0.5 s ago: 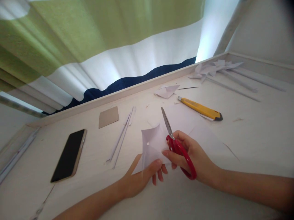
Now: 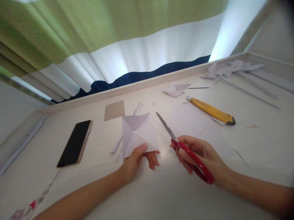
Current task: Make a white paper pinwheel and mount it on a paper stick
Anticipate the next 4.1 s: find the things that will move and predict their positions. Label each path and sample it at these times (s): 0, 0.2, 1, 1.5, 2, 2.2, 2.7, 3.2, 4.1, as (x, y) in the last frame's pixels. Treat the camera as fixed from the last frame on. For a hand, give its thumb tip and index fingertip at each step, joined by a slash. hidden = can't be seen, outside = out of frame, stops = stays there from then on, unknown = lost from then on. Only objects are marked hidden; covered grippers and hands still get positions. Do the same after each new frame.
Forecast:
creased white paper square: (137, 133) (131, 132) (132, 134) (128, 134) (132, 135) stops
red-handled scissors: (182, 146) (180, 153) (177, 162) (177, 161) (178, 163) stops
left hand: (147, 144)/(158, 156) (143, 142)/(156, 153) (142, 142)/(153, 157) (140, 141)/(150, 158) (143, 144)/(153, 163) (144, 145)/(153, 166) (144, 143)/(153, 165) (144, 144)/(151, 168) (145, 144)/(151, 169)
right hand: (176, 151)/(175, 152) (176, 157)/(175, 160) (169, 165)/(174, 174) (170, 166)/(177, 176) (171, 166)/(176, 178) (172, 167)/(178, 178) (172, 168)/(177, 179) stops

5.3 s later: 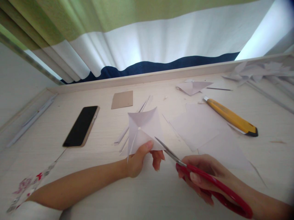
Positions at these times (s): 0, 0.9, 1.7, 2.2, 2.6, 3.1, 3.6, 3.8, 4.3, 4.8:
creased white paper square: (141, 130) (141, 131) (141, 131) (142, 131) (142, 132) (145, 136) (145, 137) (146, 137) (146, 140) (148, 141)
red-handled scissors: (189, 168) (190, 170) (190, 171) (189, 171) (189, 172) (188, 175) (189, 175) (189, 176) (187, 177) (188, 179)
left hand: (154, 140)/(158, 168) (152, 142)/(156, 169) (151, 141)/(158, 168) (152, 141)/(158, 168) (153, 142)/(159, 169) (156, 149)/(157, 177) (159, 150)/(157, 177) (159, 151)/(158, 178) (158, 151)/(157, 179) (160, 156)/(155, 182)
right hand: (188, 173)/(181, 181) (188, 177)/(185, 184) (187, 176)/(182, 180) (187, 177)/(190, 187) (185, 180)/(185, 184) (186, 190)/(189, 189) (185, 183)/(187, 188) (185, 185)/(186, 188) (183, 188)/(181, 189) (183, 189)/(186, 191)

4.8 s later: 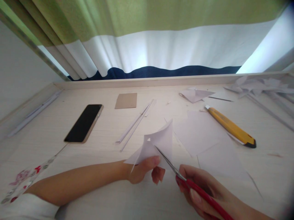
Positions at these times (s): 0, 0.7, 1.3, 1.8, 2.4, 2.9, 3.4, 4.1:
creased white paper square: (151, 143) (150, 142) (152, 145) (152, 146) (145, 129) (169, 169) (169, 162) (169, 149)
red-handled scissors: (188, 183) (187, 183) (186, 184) (187, 184) (198, 181) (207, 149) (204, 159) (202, 168)
left hand: (162, 158)/(155, 183) (159, 158)/(149, 185) (162, 161)/(149, 186) (162, 162)/(150, 186) (152, 143)/(147, 168) (160, 185)/(140, 184) (161, 168)/(136, 171) (180, 176)/(168, 196)
right hand: (184, 191)/(185, 195) (182, 191)/(183, 198) (181, 191)/(184, 193) (183, 189)/(189, 197) (191, 193)/(195, 182) (191, 168)/(196, 152) (190, 176)/(196, 161) (186, 170)/(195, 165)

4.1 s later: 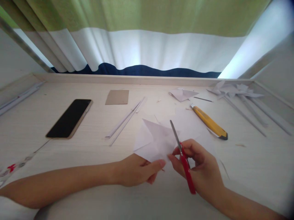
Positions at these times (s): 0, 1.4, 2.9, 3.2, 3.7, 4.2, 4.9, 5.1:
creased white paper square: (156, 142) (128, 112) (133, 124) stops
red-handled scissors: (183, 156) (178, 154) (175, 165) stops
left hand: (164, 164)/(153, 183) (138, 126)/(135, 146) (144, 141)/(139, 162) (144, 141)/(136, 163) (142, 139)/(139, 162) (143, 140)/(139, 163) (142, 138)/(142, 164) (143, 138)/(142, 164)
right hand: (170, 159)/(178, 155) (173, 166)/(170, 146) (165, 171)/(166, 173) (166, 167)/(168, 174) stops

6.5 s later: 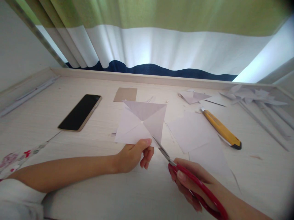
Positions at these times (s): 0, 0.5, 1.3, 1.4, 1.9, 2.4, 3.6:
creased white paper square: (142, 122) (142, 122) (141, 122) (141, 123) (143, 127) (144, 126) (146, 131)
red-handled scissors: (181, 169) (181, 170) (175, 169) (175, 169) (177, 172) (177, 173) (178, 177)
left hand: (149, 139)/(145, 165) (149, 138)/(144, 165) (150, 139)/(145, 165) (150, 139)/(144, 165) (152, 144)/(146, 171) (152, 145)/(146, 172) (158, 150)/(147, 181)
right hand: (174, 170)/(173, 182) (174, 172)/(173, 182) (173, 173)/(175, 184) (174, 176)/(173, 185) (174, 179)/(172, 185) (170, 184)/(174, 188) (174, 192)/(176, 192)

